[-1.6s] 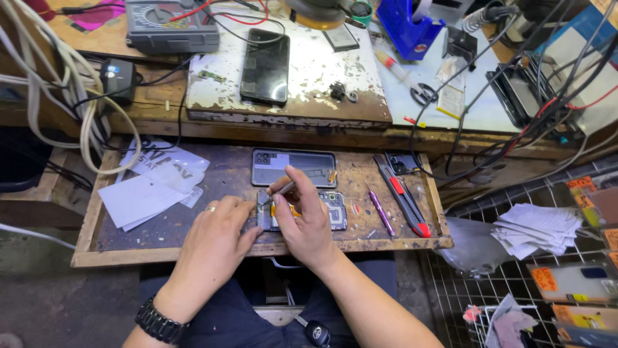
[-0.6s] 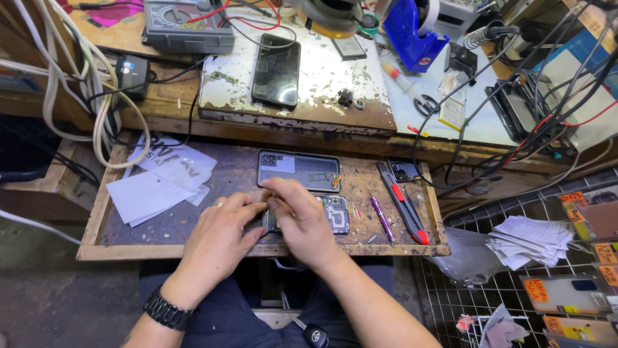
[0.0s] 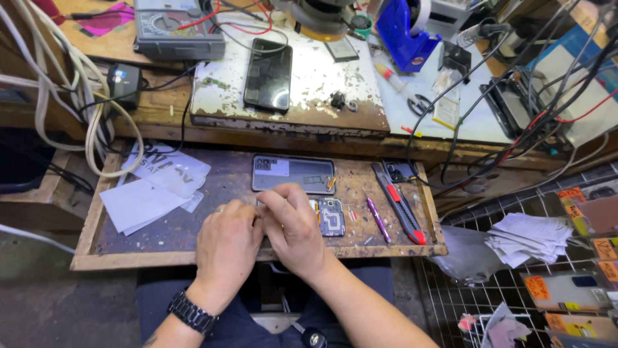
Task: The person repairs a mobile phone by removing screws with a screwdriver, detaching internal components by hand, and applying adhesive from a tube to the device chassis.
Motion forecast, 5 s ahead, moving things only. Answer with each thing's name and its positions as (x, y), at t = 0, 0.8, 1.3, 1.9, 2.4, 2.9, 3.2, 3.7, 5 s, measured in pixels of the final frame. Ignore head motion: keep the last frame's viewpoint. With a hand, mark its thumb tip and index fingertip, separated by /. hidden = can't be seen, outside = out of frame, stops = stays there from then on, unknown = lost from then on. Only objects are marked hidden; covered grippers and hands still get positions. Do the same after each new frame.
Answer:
silver precision screwdriver: hidden hidden (370, 166) (334, 203) (280, 210) (281, 218) (276, 221) (272, 223) hidden
left hand: (261, 221)/(251, 224) (262, 224)/(254, 227) (265, 226)/(259, 232) (275, 233)/(269, 215) (271, 239)/(257, 222) (258, 241)/(259, 221) (251, 238)/(259, 219) (257, 242)/(259, 220) (259, 241)/(258, 223)
right hand: (262, 214)/(259, 192) (270, 215)/(267, 188) (361, 173)/(382, 146) (324, 215)/(347, 188) (276, 217)/(288, 189) (278, 224)/(290, 196) (273, 227)/(282, 202) (269, 230)/(274, 208) (268, 231)/(264, 214)

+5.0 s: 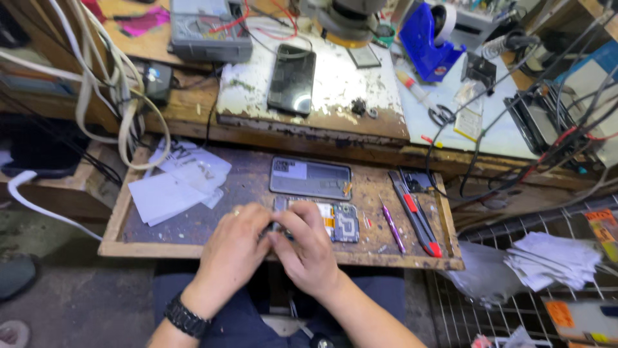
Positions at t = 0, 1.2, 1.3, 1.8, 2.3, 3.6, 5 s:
silver precision screwdriver: hidden hidden hidden (292, 219) (388, 202) (306, 222) hidden
left hand: (272, 237)/(273, 219) (273, 233)/(265, 231) (275, 235)/(270, 229) (277, 234)/(266, 233) (278, 228)/(270, 225) (279, 241)/(277, 214) (281, 235)/(279, 225)
right hand: (282, 227)/(281, 210) (284, 225)/(281, 206) (284, 221)/(281, 202) (293, 223)/(296, 197) (381, 204)/(403, 183) (300, 224)/(317, 201) (289, 228)/(283, 206)

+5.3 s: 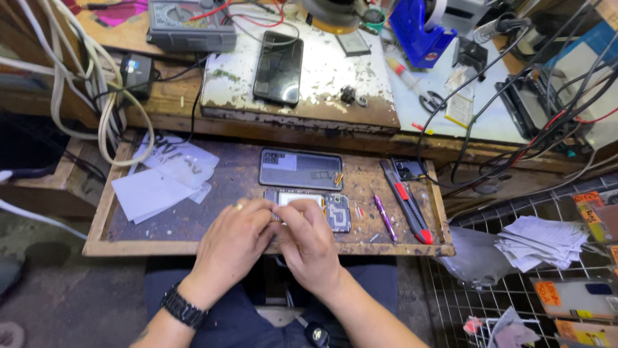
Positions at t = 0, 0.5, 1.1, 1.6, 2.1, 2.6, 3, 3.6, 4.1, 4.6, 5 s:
silver precision screwdriver: (278, 218) (292, 214) (308, 209) (376, 214) (359, 211) (394, 217) (383, 221) (384, 201) (388, 208) (392, 215) (392, 215)
left hand: (273, 231)/(270, 225) (274, 231)/(273, 223) (277, 231)/(267, 231) (299, 195)/(294, 194) (277, 238)/(276, 214) (280, 241)/(274, 223) (279, 239)/(271, 222) (279, 238)/(272, 221) (276, 240)/(268, 218) (273, 238)/(274, 212) (274, 237)/(275, 210)
right hand: (277, 230)/(276, 207) (282, 230)/(274, 210) (307, 213)/(316, 183) (367, 223)/(388, 199) (349, 220)/(376, 196) (388, 219)/(415, 200) (375, 226)/(400, 205) (379, 205)/(401, 186) (374, 222)/(372, 209) (395, 208)/(397, 195) (407, 199)/(416, 194)

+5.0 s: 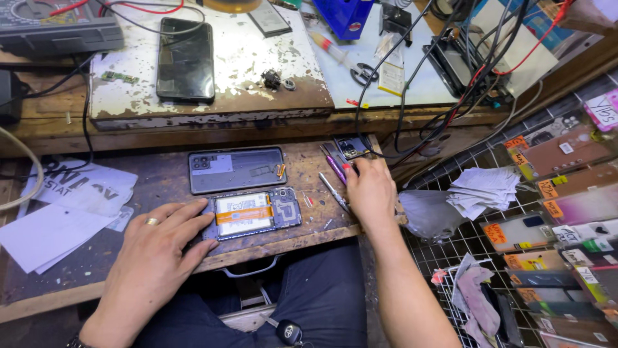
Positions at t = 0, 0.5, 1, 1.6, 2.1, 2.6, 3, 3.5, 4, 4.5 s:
black tweezers: hidden (375, 157) (307, 223) (306, 223) (306, 224) (307, 221) (307, 219) (317, 215) hidden hidden
left hand: (211, 244)/(206, 214) (211, 241)/(207, 212) (213, 241)/(208, 212) (213, 240)/(211, 215) (214, 241)/(212, 214) (298, 225)/(293, 221) (293, 224)/(289, 222) (288, 226)/(287, 221) (289, 228)/(288, 216) (248, 236)/(247, 216)
right hand: (348, 168)/(356, 161) (373, 166)/(374, 160) (321, 239)/(311, 220) (319, 235)/(309, 220) (319, 231)/(309, 217) (323, 231)/(311, 215) (324, 230)/(313, 216) (326, 225)/(317, 212) (305, 225)/(295, 202) (303, 218)/(296, 201)

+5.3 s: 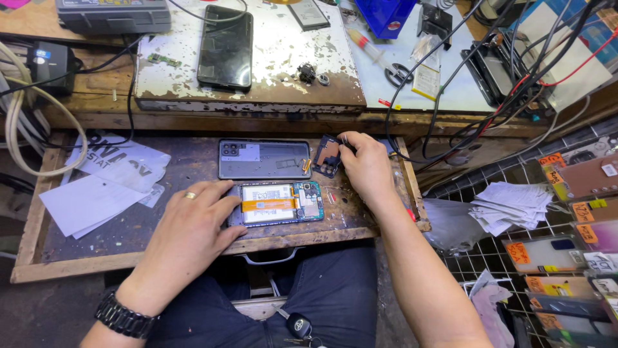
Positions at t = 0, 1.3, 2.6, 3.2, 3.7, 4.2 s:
left hand: (241, 229)/(237, 200) (232, 233)/(227, 194) (232, 234)/(224, 194) (231, 233)/(223, 196) (233, 230)/(224, 193) (238, 231)/(224, 203)
right hand: (342, 147)/(342, 137) (382, 187)/(387, 169) (298, 200)/(303, 195) (296, 195)/(302, 193) (319, 208)/(321, 202) (323, 218)/(325, 214)

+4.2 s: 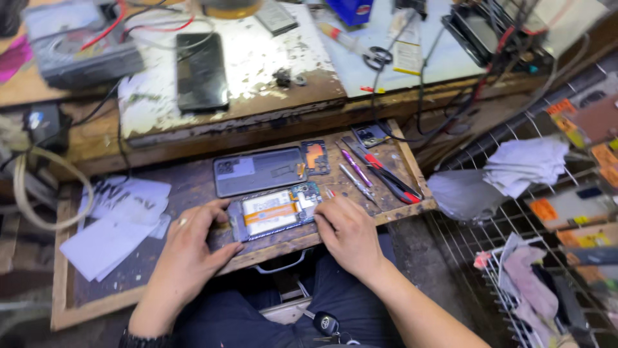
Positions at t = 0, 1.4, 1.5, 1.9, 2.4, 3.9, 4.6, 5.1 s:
left hand: (238, 244)/(219, 220) (232, 247)/(240, 217) (232, 247)/(239, 216) (230, 248)/(238, 216) (228, 249)/(236, 216) (231, 248)/(216, 211) stops
right hand: (317, 216)/(318, 212) (270, 228)/(249, 210) (271, 226)/(250, 208) (290, 214)/(284, 201) (289, 212)/(288, 203) (269, 197)/(274, 187) (366, 191)/(368, 184) (357, 192)/(357, 179)

